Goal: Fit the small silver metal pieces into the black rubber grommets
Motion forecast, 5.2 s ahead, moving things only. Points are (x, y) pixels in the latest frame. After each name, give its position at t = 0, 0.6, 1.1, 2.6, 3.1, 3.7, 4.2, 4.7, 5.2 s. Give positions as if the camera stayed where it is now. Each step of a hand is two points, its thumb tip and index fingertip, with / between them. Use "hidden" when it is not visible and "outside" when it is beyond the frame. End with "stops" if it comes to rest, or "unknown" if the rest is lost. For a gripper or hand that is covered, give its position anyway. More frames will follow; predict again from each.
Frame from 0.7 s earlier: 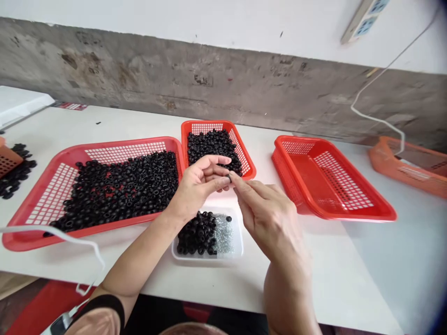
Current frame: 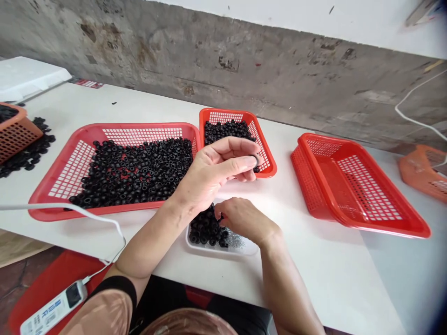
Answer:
black rubber grommet: (256, 161) (256, 160) (266, 170) (266, 169) stops
left hand: (259, 161)/(257, 150) (262, 157)/(258, 152) (271, 167)/(268, 170) (271, 172)/(271, 164) (269, 169)/(260, 166) (272, 172)/(261, 168) (270, 168)/(259, 167) (267, 166)/(265, 169) (268, 165)/(268, 169)
right hand: (225, 219)/(219, 220) (223, 221)/(218, 224) (274, 175)/(271, 172) (278, 172)/(273, 167) (275, 173)/(270, 169) (276, 173)/(268, 171) (262, 176)/(261, 161) (270, 174)/(263, 165) (272, 172)/(262, 162)

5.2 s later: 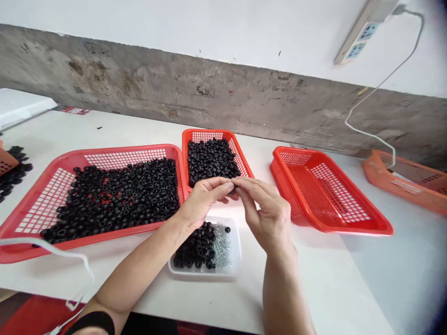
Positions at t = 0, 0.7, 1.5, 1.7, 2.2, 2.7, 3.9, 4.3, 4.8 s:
black rubber grommet: (235, 186) (232, 185) (215, 201) (207, 208) (217, 226) (222, 228) stops
black rubber grommet: (236, 186) (233, 185) (216, 202) (218, 206) (220, 217) (223, 228) hidden hidden hidden
left hand: (237, 184)/(240, 186) (235, 181)/(240, 185) (217, 195)/(218, 202) (206, 204)/(213, 210) (220, 228)/(221, 234) (226, 230)/(231, 235) stops
right hand: (242, 189)/(232, 181) (231, 190)/(229, 174) (212, 201)/(208, 188) (202, 208)/(198, 200) (210, 233)/(212, 217) (220, 228)/(218, 214) (217, 229)/(218, 216) (217, 231)/(215, 215) (225, 231)/(217, 226)

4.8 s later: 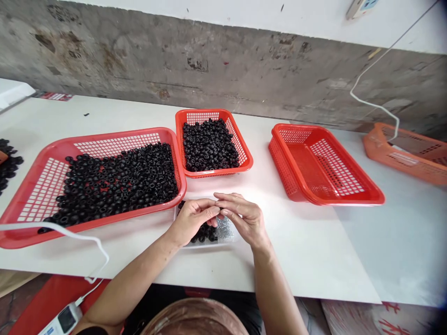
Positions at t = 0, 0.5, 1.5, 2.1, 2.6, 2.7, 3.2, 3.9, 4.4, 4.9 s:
black rubber grommet: (220, 209) (206, 235) (201, 251) (206, 264) (209, 258) (209, 259) hidden hidden hidden (198, 232)
left hand: (223, 208)/(227, 211) (204, 233)/(214, 231) (200, 250)/(209, 247) (208, 266)/(213, 262) (209, 260)/(212, 263) (209, 261)/(213, 260) (207, 263)/(214, 260) (182, 245)/(188, 245) (186, 245)/(188, 236) (197, 234)/(201, 225)
right hand: (223, 210)/(214, 206) (200, 237)/(197, 220) (196, 260)/(192, 242) (203, 269)/(198, 251) (205, 262)/(201, 244) (206, 261)/(201, 246) (204, 270)/(197, 253) (203, 215)/(201, 216) (203, 223)/(201, 218) (219, 215)/(219, 218)

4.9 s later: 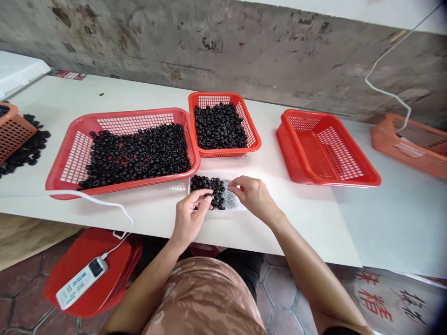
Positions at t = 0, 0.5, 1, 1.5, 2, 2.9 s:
black rubber grommet: (211, 196) (209, 197) (207, 198) (227, 194) (226, 196) (223, 201)
left hand: (211, 197)/(213, 192) (206, 197)/(211, 193) (208, 198)/(210, 194) (228, 196)/(231, 193) (227, 191)/(235, 189) (226, 202)/(226, 191)
right hand: (228, 187)/(227, 191) (228, 195)/(228, 199) (230, 189)/(228, 195) (232, 191)/(230, 194) (234, 189)/(233, 197) (238, 194)/(231, 193)

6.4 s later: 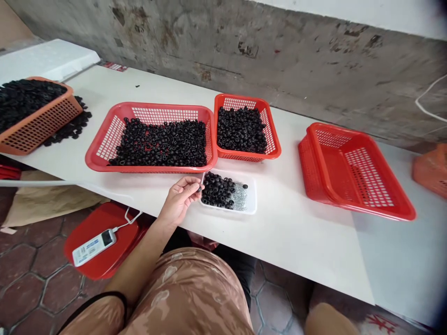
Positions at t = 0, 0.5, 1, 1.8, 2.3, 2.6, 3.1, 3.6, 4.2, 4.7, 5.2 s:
black rubber grommet: (200, 187) (207, 194) (217, 195) (228, 198) (229, 199) (227, 201) (229, 200) (233, 201) (235, 203) stops
black rubber grommet: hidden hidden (225, 191) (232, 197) (236, 198) (235, 199) (232, 200) (235, 200) (237, 202) stops
left hand: (200, 185)/(199, 183) (206, 193)/(206, 192) (218, 195)/(220, 191) (231, 198)/(230, 204) (231, 199)/(234, 199) (230, 202)/(231, 188) (233, 202)/(230, 191) (236, 202)/(232, 193) (239, 205)/(233, 194) stops

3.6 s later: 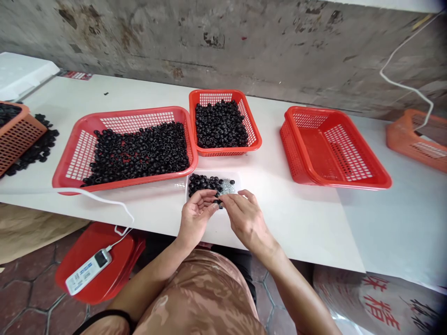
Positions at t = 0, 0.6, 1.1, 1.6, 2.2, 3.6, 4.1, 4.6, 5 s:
black rubber grommet: (217, 202) (219, 204) (218, 206) (218, 207) (218, 207) (222, 210) (220, 211) (225, 217) (224, 216)
black rubber grommet: (219, 201) (221, 203) (220, 205) (220, 206) (219, 207) (222, 210) (221, 211) (226, 218) (225, 217)
left hand: (220, 203)/(215, 194) (222, 206)/(217, 195) (222, 207)/(216, 197) (221, 209)/(216, 197) (219, 206)/(212, 196) (222, 211)/(225, 211) (218, 204)/(225, 215) (225, 215)/(230, 214) (225, 214)/(224, 220)
right hand: (229, 205)/(215, 198) (234, 205)/(217, 202) (235, 209)/(216, 204) (232, 211)/(217, 205) (218, 210)/(217, 199) (218, 215)/(216, 202) (218, 215)/(216, 204) (218, 219)/(216, 207) (217, 218)/(216, 205)

